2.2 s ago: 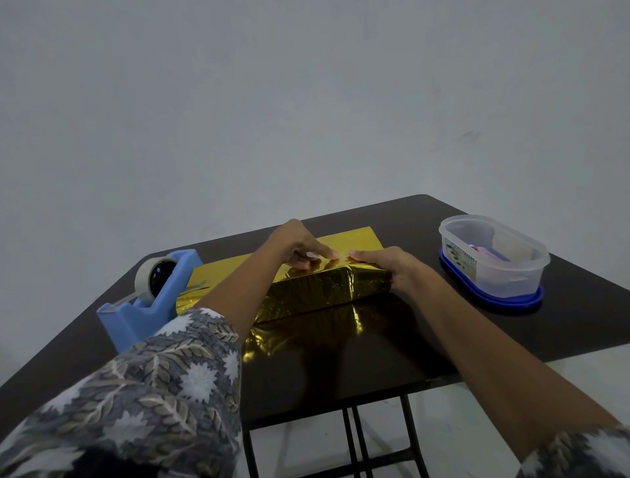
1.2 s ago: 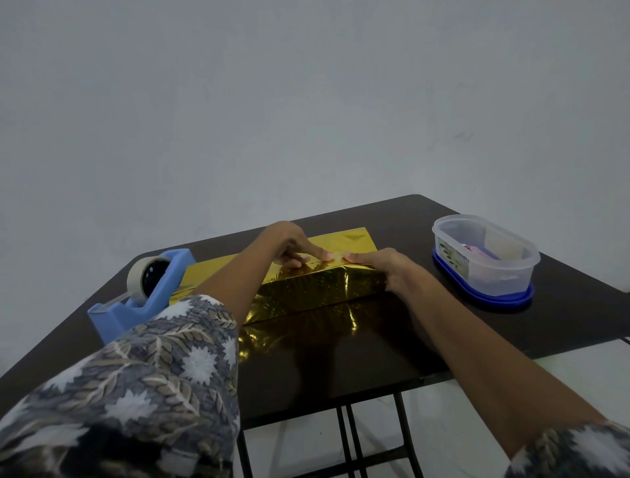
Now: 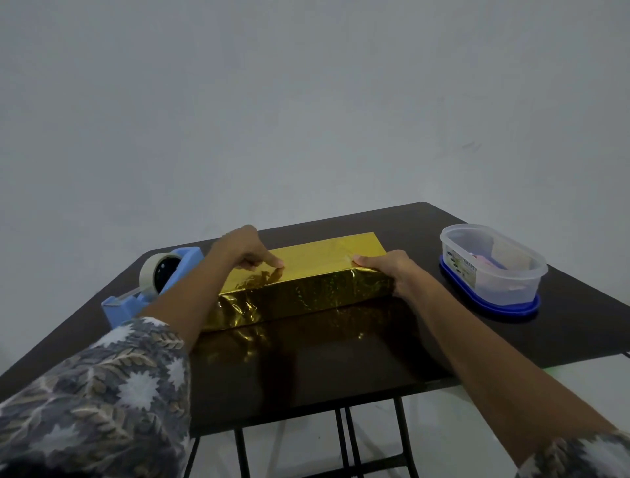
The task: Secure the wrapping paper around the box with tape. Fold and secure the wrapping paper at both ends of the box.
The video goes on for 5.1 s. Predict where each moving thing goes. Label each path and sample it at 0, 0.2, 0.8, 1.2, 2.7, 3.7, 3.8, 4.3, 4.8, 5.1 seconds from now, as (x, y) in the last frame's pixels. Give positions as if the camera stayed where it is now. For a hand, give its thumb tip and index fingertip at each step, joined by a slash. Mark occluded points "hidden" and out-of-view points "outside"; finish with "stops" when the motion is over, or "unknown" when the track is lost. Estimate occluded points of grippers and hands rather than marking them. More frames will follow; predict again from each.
box wrapped in gold foil paper: (298, 281) (292, 280) (289, 279) (290, 279) (274, 249) (273, 253) (271, 252) (270, 257) stops
left hand: (285, 262)/(262, 261) (260, 232)/(256, 234) (242, 291)/(240, 270) (251, 293)/(245, 271) (258, 220)/(233, 198) (259, 254)/(249, 215) (251, 256)/(248, 214) (247, 261)/(245, 218) (250, 149)/(251, 196) (250, 200)/(246, 212)
right hand: (349, 255)/(369, 263) (351, 226)/(367, 207) (325, 280)/(327, 267) (355, 258)/(358, 256) (290, 214)/(288, 189) (291, 179)/(283, 177) (287, 182)/(274, 178) (271, 205)/(262, 191) (268, 208)/(263, 174) (275, 214)/(263, 177)

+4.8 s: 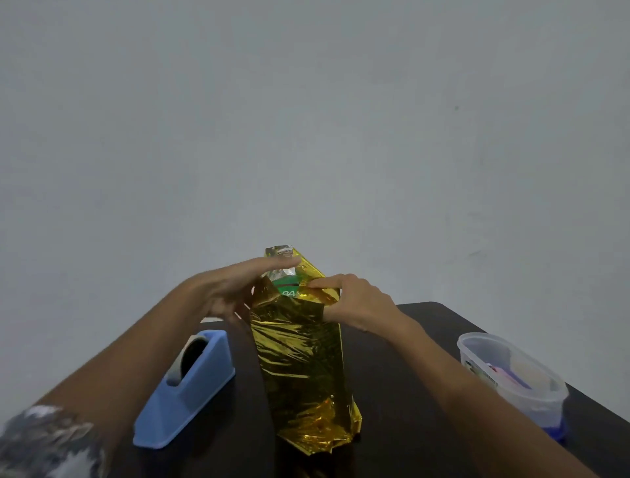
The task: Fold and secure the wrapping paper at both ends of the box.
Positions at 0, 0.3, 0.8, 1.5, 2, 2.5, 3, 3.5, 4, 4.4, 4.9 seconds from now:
left hand: (306, 264)/(293, 295) (294, 300)/(287, 309) (295, 302)/(285, 306) (311, 300)/(283, 309) (299, 314)/(282, 312) (302, 313)/(277, 304) (305, 294)/(275, 304) (298, 314)/(271, 303) (295, 311)/(273, 300) (248, 254)/(231, 269) (166, 361)/(147, 383)
right hand: (308, 308)/(304, 277) (312, 314)/(304, 280) (295, 307)/(294, 281) (283, 327)/(300, 279) (299, 297)/(301, 275) (286, 325)/(290, 283) (276, 335)/(287, 287) (284, 322)/(293, 276) (290, 324)/(294, 284) stops

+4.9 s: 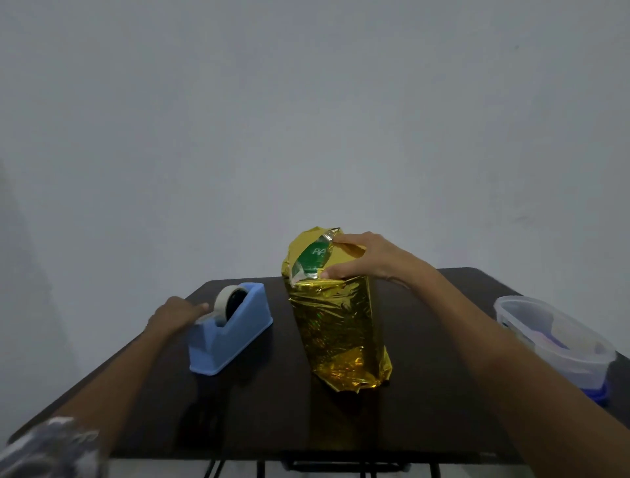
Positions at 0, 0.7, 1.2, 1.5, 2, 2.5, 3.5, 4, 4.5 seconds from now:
left hand: (210, 306)/(195, 323) (215, 322)/(198, 329) (211, 324)/(203, 326) (213, 317)/(205, 318) (199, 315)/(196, 318) (196, 322)/(193, 324) (199, 342)/(196, 347) (282, 221)/(279, 211) (338, 235)/(316, 226)
right hand: (318, 273)/(327, 237) (324, 262)/(328, 231) (324, 262)/(329, 230) (324, 260)/(330, 230) (327, 258)/(333, 228) (326, 257)/(332, 229) (328, 260)/(332, 232) (313, 276)/(325, 239) (314, 270)/(324, 238)

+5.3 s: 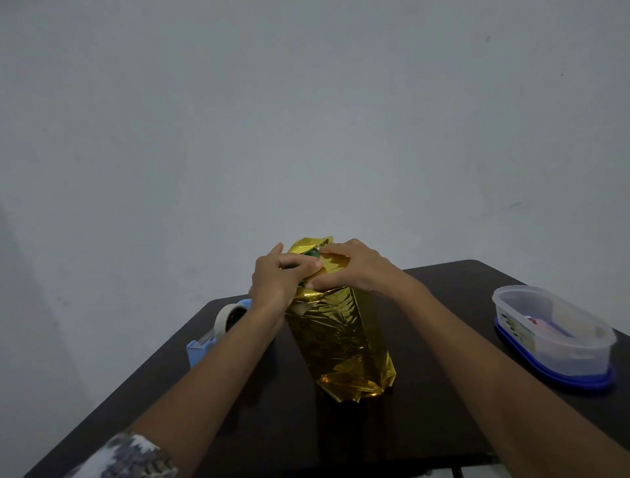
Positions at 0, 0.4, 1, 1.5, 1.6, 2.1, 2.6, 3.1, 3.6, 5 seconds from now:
box wrapped in gold foil paper: (338, 323) (334, 322) (332, 318) (335, 314) (333, 314) (332, 314) (334, 312) (334, 317) (332, 317) (334, 309)
blue tape dispenser: (222, 336) (222, 336) (222, 336) (222, 336) (222, 336) (222, 336) (222, 336) (222, 336) (222, 336) (238, 351)
left hand: (319, 260)/(318, 257) (323, 249)/(272, 245) (303, 254)/(288, 261) (309, 225)/(281, 216) (314, 243)/(291, 218) (327, 228)/(338, 217) (274, 260)/(279, 257) (296, 260)/(309, 256) (308, 264)/(320, 250) (231, 316)/(207, 309)
right hand: (306, 281)/(316, 243) (309, 280)/(314, 244) (334, 259)/(356, 217) (327, 308)/(355, 251) (327, 310)/(354, 252) (327, 309)/(357, 252) (330, 309)/(360, 252) (328, 313)/(355, 253) (327, 315)/(355, 253) (329, 309)/(358, 256)

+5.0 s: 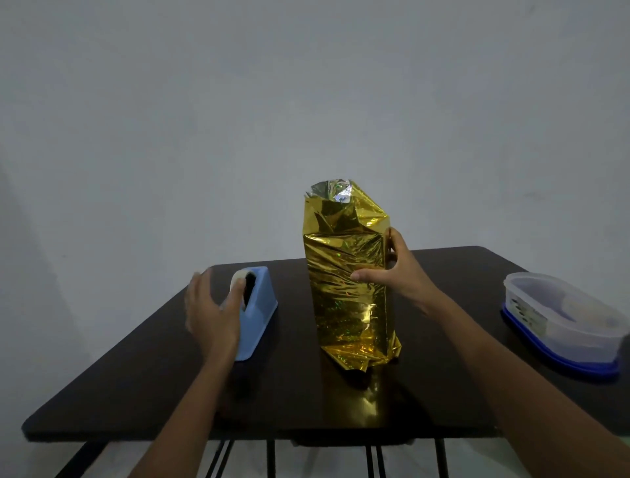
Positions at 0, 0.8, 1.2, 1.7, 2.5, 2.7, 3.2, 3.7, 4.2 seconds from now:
left hand: (241, 278)/(217, 268) (315, 191)/(321, 181) (281, 140)/(279, 128) (312, 215)/(317, 218) (316, 227)/(336, 219) (322, 230)/(345, 213) (327, 238)/(345, 217) (338, 238)/(353, 218) (339, 247)/(352, 217)
right hand: (346, 278)/(376, 227) (352, 278)/(369, 226) (351, 277)/(373, 225) (352, 281)/(370, 225) (354, 288)/(367, 223) (356, 287)/(365, 225) (378, 258)/(367, 218) (356, 215)/(362, 193) (348, 214)/(348, 193)

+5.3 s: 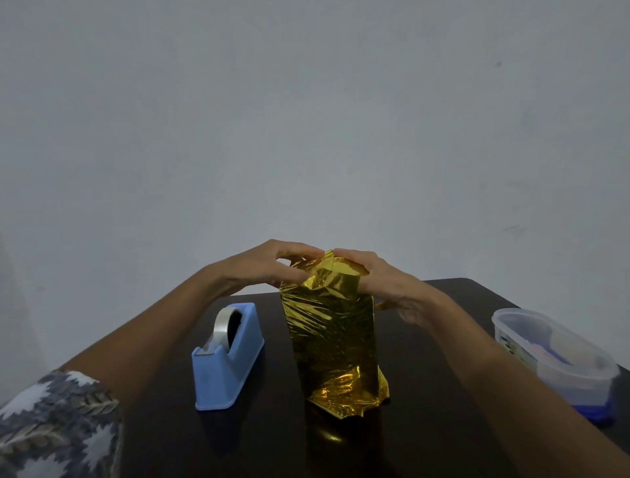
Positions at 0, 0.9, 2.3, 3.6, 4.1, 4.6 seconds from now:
left hand: (310, 273)/(330, 253) (324, 293)/(333, 263) (217, 341)/(203, 356) (214, 327)/(198, 340) (220, 350)/(214, 356) (220, 348)/(212, 353)
right hand: (328, 280)/(328, 248) (319, 275)/(313, 249) (326, 281)/(325, 251) stops

